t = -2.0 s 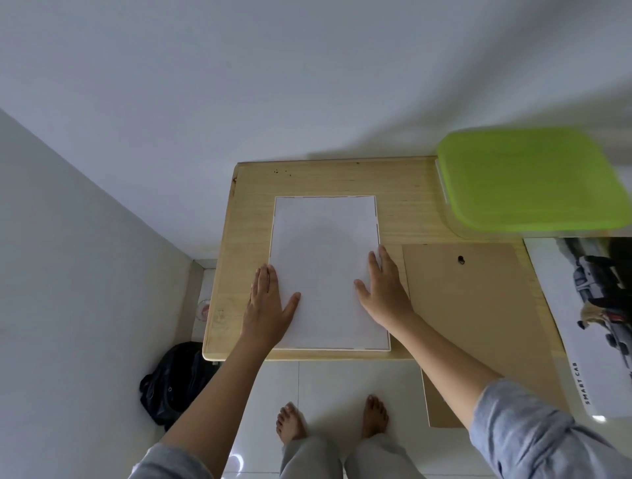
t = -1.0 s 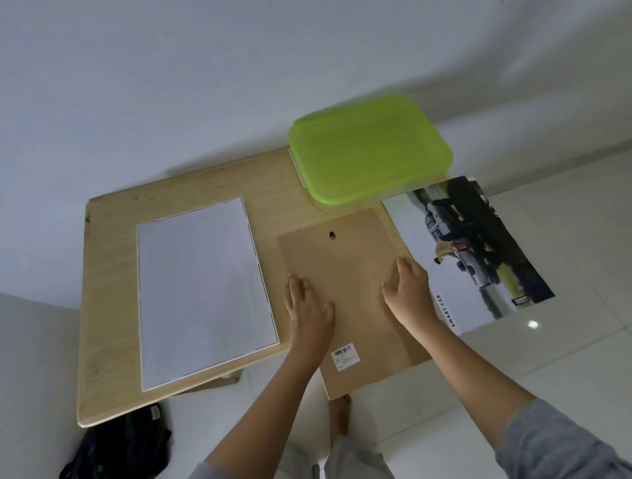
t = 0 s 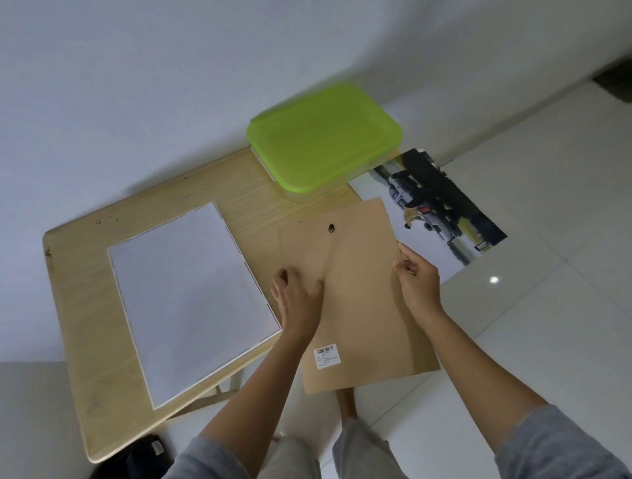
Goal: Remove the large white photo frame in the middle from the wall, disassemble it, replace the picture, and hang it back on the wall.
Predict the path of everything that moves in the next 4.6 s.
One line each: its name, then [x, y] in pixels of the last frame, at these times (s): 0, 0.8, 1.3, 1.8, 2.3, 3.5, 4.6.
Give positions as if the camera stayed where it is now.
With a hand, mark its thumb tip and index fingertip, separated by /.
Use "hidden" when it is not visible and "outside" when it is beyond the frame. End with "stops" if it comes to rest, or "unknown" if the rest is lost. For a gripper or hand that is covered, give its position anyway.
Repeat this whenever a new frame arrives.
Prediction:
brown backing board: [351, 294] [193, 291] [181, 293] [177, 293] [177, 296] [171, 296] [164, 299]
left hand: [320, 276]/[296, 268] [158, 308]/[125, 299] [151, 308]/[117, 301] [149, 304]/[120, 297] [161, 311]/[125, 302] [158, 315]/[122, 303] [166, 357]/[125, 338]
right hand: [395, 260]/[399, 242] [242, 241]/[239, 230] [232, 249]/[233, 232] [229, 251]/[233, 230] [223, 263]/[234, 235] [222, 286]/[236, 247] [228, 315]/[241, 280]

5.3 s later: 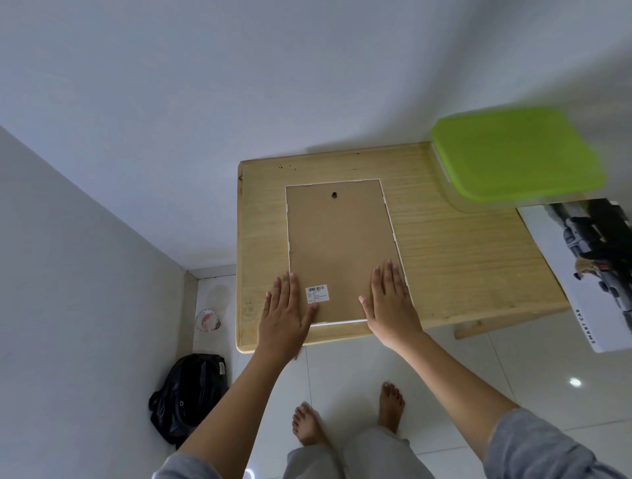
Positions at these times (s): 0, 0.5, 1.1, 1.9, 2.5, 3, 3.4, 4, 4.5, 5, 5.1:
large white photo frame: [343, 251] [342, 250] [337, 233] [304, 150] [248, 214] [300, 192] outside outside outside outside outside
brown backing board: [343, 251] [342, 250] [337, 233] [316, 180] hidden hidden hidden hidden hidden hidden hidden
left hand: [313, 304]/[289, 272] [315, 304]/[290, 271] [315, 287]/[294, 264] [310, 117]/[262, 84] [184, 195]/[179, 175] [214, 164]/[207, 145] outside unknown
right hand: [363, 293]/[379, 266] [377, 285]/[403, 265] [394, 247]/[393, 230] [345, 208]/[337, 166] [259, 260]/[251, 238] [358, 169]/[343, 155] outside outside outside outside outside

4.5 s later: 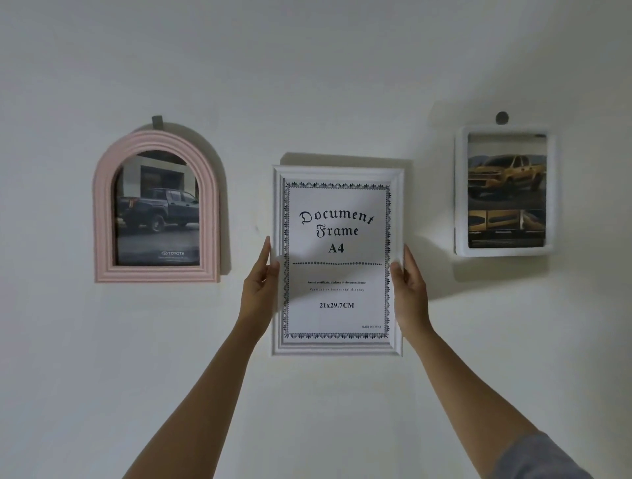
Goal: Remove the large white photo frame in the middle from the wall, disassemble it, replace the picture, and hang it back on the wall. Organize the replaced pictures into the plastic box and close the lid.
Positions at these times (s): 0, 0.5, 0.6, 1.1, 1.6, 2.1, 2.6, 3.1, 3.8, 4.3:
large white photo frame: [338, 261] [339, 258] [339, 257] [338, 256] [340, 339] stops
left hand: [277, 262]/[268, 240] [281, 285]/[273, 259] [282, 287]/[273, 262] [278, 296]/[273, 270] [295, 325]/[287, 302] outside outside outside outside outside
right hand: [393, 263]/[403, 243] [396, 285]/[400, 260] [398, 286]/[399, 262] [406, 296]/[403, 286] [418, 316]/[415, 304] outside outside outside outside outside

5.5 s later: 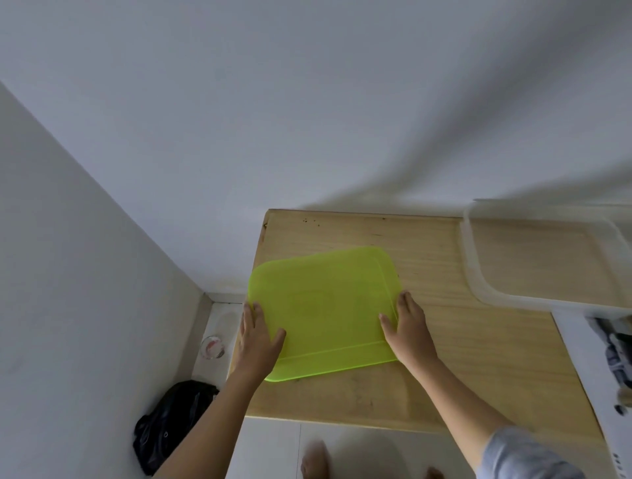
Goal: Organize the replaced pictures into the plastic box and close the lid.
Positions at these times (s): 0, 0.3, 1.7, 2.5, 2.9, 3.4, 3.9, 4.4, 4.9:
Smart Cab truck picture: [604, 380] [604, 380] outside outside outside outside [596, 241] [585, 241] [584, 250]
left hand: [280, 325]/[251, 300] [337, 288]/[311, 269] outside/[606, 376] outside/[586, 379] outside/[629, 356] outside [482, 202]/[470, 188] [478, 232]/[463, 220] [504, 260]/[495, 238]
right hand: [383, 312]/[403, 290] [455, 289]/[458, 269] outside outside outside outside outside [616, 238]/[619, 215] [592, 252]/[596, 227]

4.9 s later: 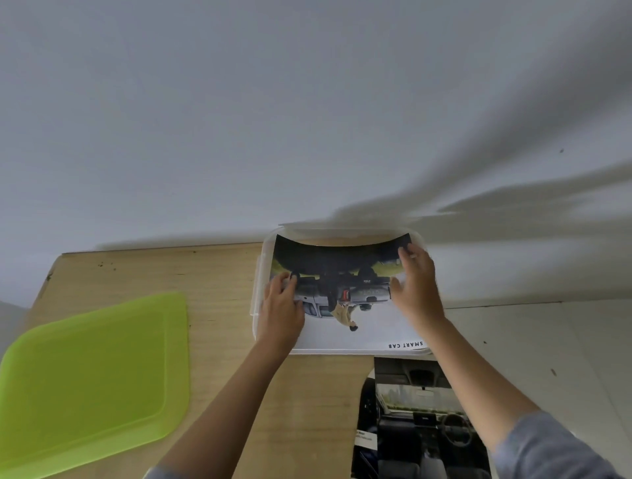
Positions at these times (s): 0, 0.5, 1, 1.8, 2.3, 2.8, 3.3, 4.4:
Smart Cab truck picture: [346, 296] [343, 297] [372, 371] stops
stack of car interior pictures: [423, 423] [423, 423] [423, 423] [434, 404] [409, 322] [343, 270] [342, 295] [338, 293]
left hand: [298, 300]/[294, 273] [317, 301]/[306, 276] [360, 401]/[352, 375] outside/[409, 444] [374, 360]/[358, 323] [313, 308]/[288, 280] [313, 308]/[291, 287] [324, 292]/[300, 266]
right hand: [394, 279]/[400, 250] [372, 292]/[378, 265] [487, 392]/[493, 363] outside/[547, 454] [522, 371]/[520, 328] [383, 242]/[363, 219] [366, 261]/[345, 244] [344, 278]/[354, 249]

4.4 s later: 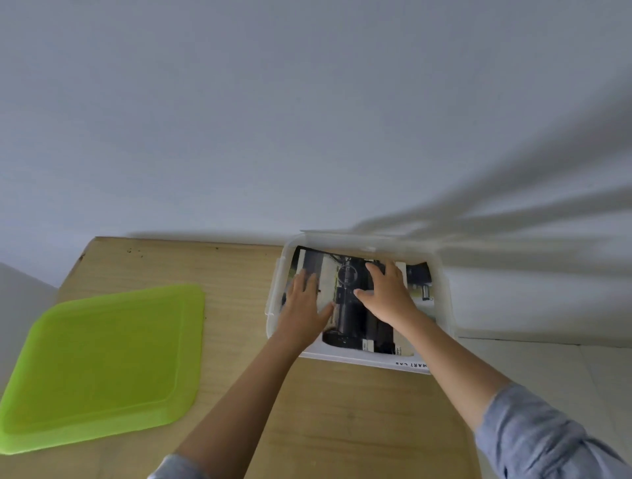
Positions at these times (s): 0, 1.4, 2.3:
green plastic lid: [109, 363] [102, 337] [356, 298]
left hand: [334, 298]/[314, 270] [42, 361]/[3, 344] [306, 300]/[269, 276]
right hand: [356, 286]/[368, 259] [160, 337]/[198, 302] [413, 312]/[442, 286]

